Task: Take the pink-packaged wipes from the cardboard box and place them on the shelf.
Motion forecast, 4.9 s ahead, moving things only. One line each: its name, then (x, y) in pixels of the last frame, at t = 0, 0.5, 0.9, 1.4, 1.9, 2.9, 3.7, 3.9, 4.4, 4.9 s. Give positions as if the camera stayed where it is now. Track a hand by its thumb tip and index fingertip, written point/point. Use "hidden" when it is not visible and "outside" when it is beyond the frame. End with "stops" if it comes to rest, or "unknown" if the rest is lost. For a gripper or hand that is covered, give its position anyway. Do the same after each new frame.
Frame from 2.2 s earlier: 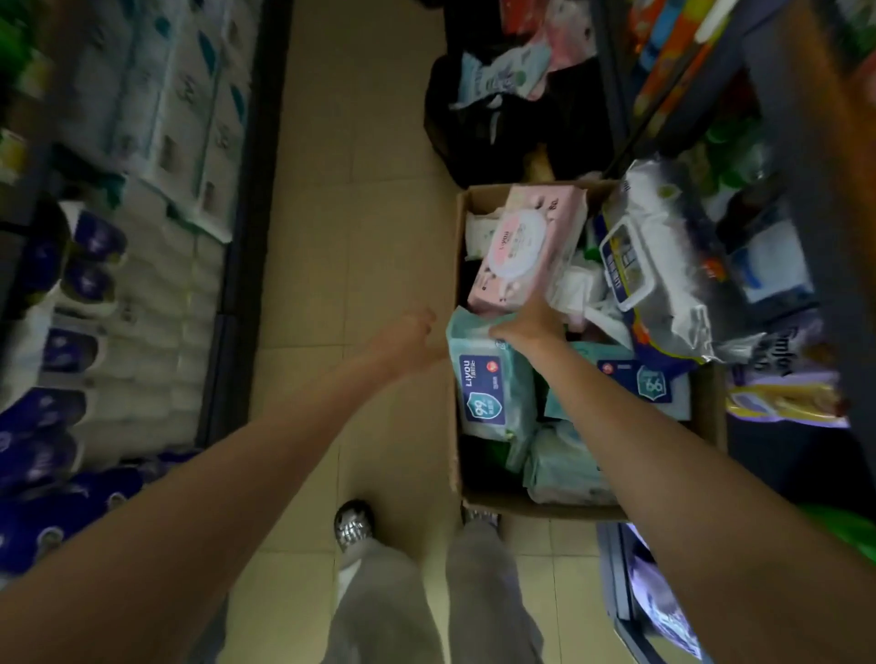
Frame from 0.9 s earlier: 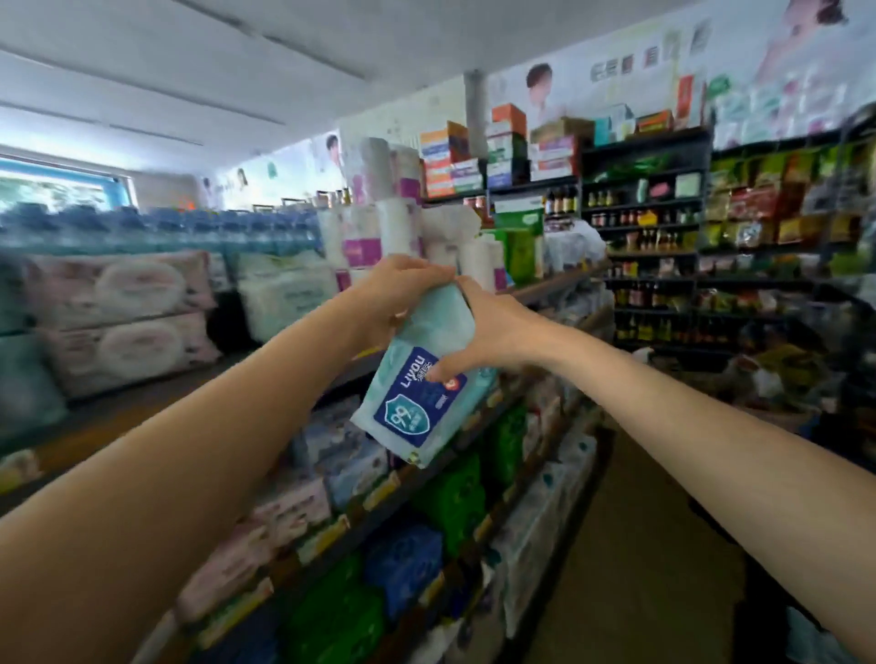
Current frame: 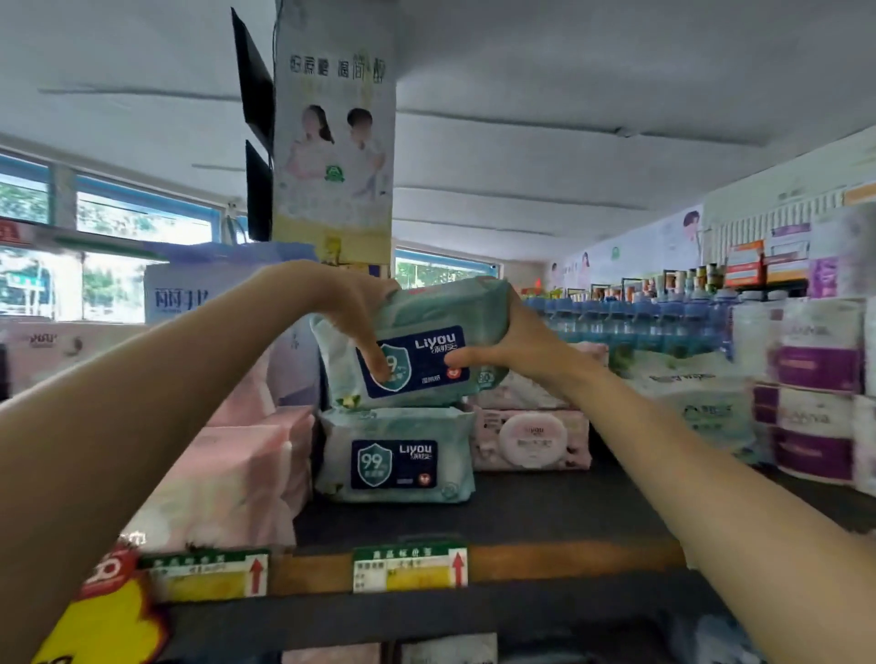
teal Liyou wipes pack with navy label: (412, 345) (400, 380) stops
pink wipes pack with oval lid: hidden hidden hidden hidden hidden hidden hidden hidden (860, 443) (631, 357)
left hand: (385, 380)/(397, 303) (413, 376)/(427, 326) (671, 498)/(681, 462) unknown
right hand: (444, 360)/(458, 299) (437, 393)/(469, 351) (701, 489)/(702, 460) unknown

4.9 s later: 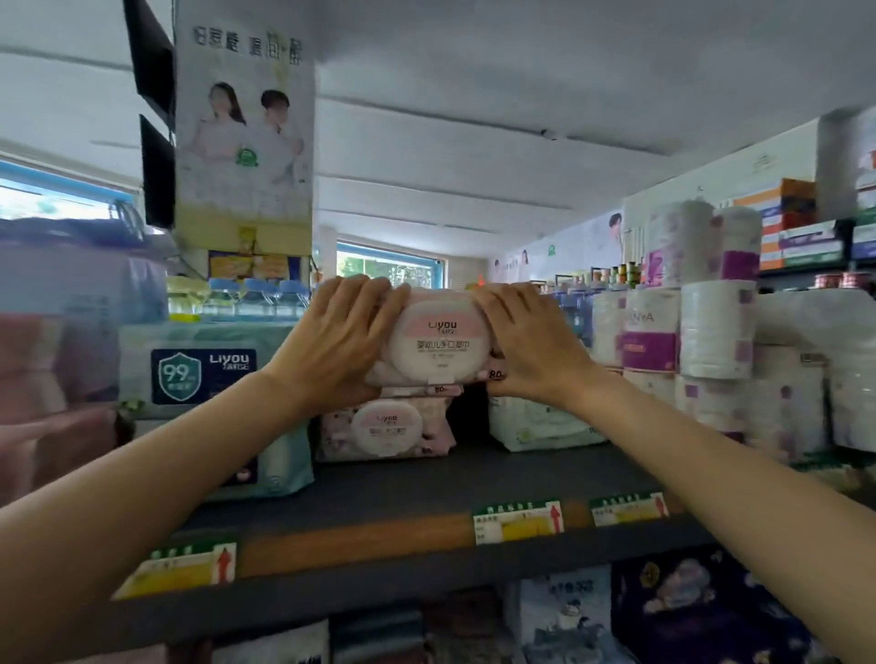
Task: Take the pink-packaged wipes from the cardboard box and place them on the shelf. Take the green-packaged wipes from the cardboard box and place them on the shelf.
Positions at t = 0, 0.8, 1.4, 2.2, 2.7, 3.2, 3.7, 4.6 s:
pink wipes pack with oval lid: (435, 340) (393, 446) stops
teal Liyou wipes pack with navy label: hidden hidden hidden hidden hidden hidden (548, 228) (388, 249)
left hand: (399, 382)/(387, 295) (443, 414)/(448, 391) unknown
right hand: (472, 387)/(477, 300) (524, 429)/(514, 404) unknown

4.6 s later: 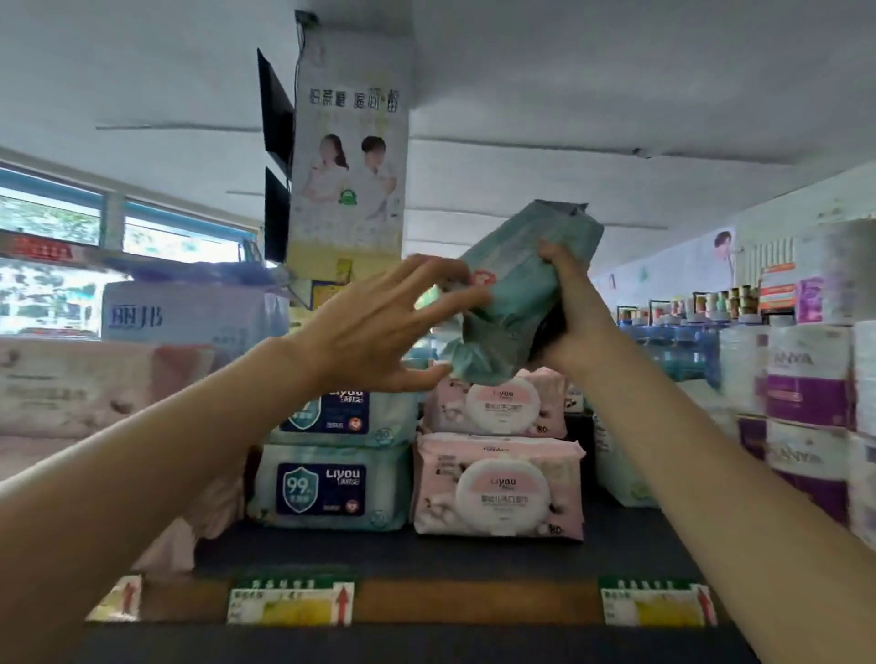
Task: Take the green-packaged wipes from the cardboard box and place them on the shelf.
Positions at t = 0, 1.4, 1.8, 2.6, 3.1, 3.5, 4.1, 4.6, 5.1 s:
teal Liyou wipes pack with navy label: (517, 290) (329, 311) (316, 317) (335, 317) (327, 316) (344, 323) stops
left hand: (454, 361)/(481, 280) (294, 357)/(289, 268) (272, 345)/(268, 258) (291, 355)/(298, 287) (315, 352)/(330, 309) (731, 645)/(744, 565) unknown
right hand: (527, 241)/(503, 265) (309, 350)/(302, 259) (330, 343)/(330, 250) (348, 345)/(345, 275) (371, 339)/(360, 269) outside/(830, 538) unknown

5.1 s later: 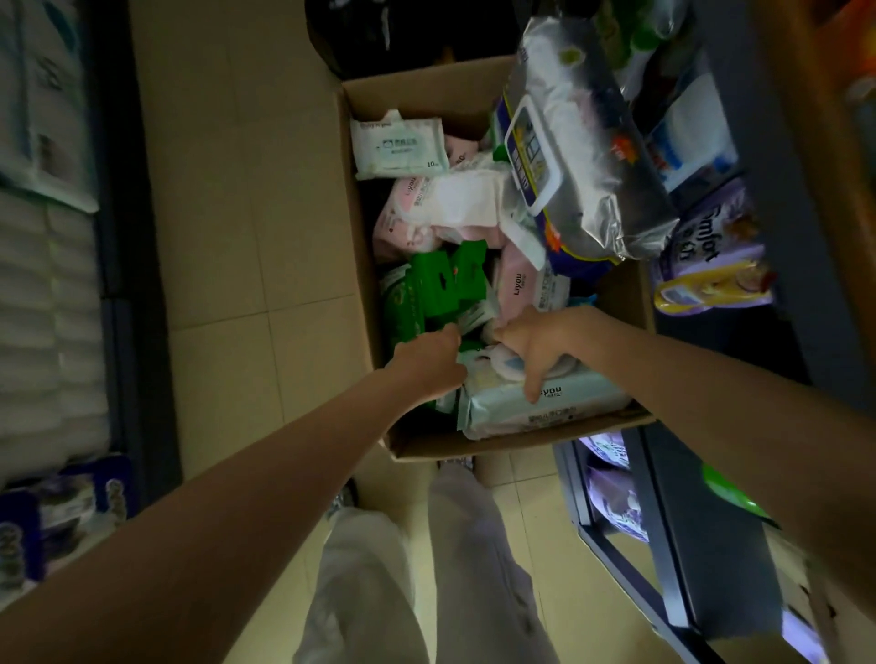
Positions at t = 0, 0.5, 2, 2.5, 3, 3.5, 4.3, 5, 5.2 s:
pale green wipes pack with oval lid: (541, 392) (329, 275) hidden hidden hidden hidden hidden hidden hidden
left hand: (458, 362)/(454, 340) (314, 308)/(278, 171) unknown
right hand: (525, 401)/(497, 342) (320, 296)/(291, 185) unknown

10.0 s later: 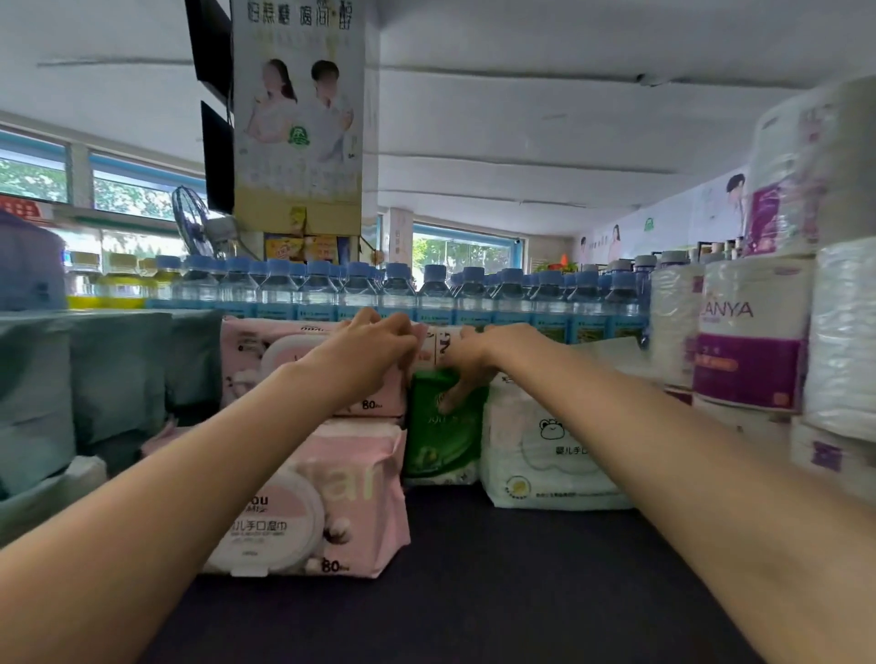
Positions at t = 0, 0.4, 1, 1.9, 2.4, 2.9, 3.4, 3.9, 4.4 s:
small bright green wipes pouch: (442, 427) (442, 441) (334, 643) stops
small bright green wipes pouch: (446, 427) (446, 441) (344, 639) stops
left hand: (386, 365)/(414, 355) (383, 376)/(414, 363) outside unknown
right hand: (435, 404)/(427, 369) (420, 388)/(425, 369) unknown

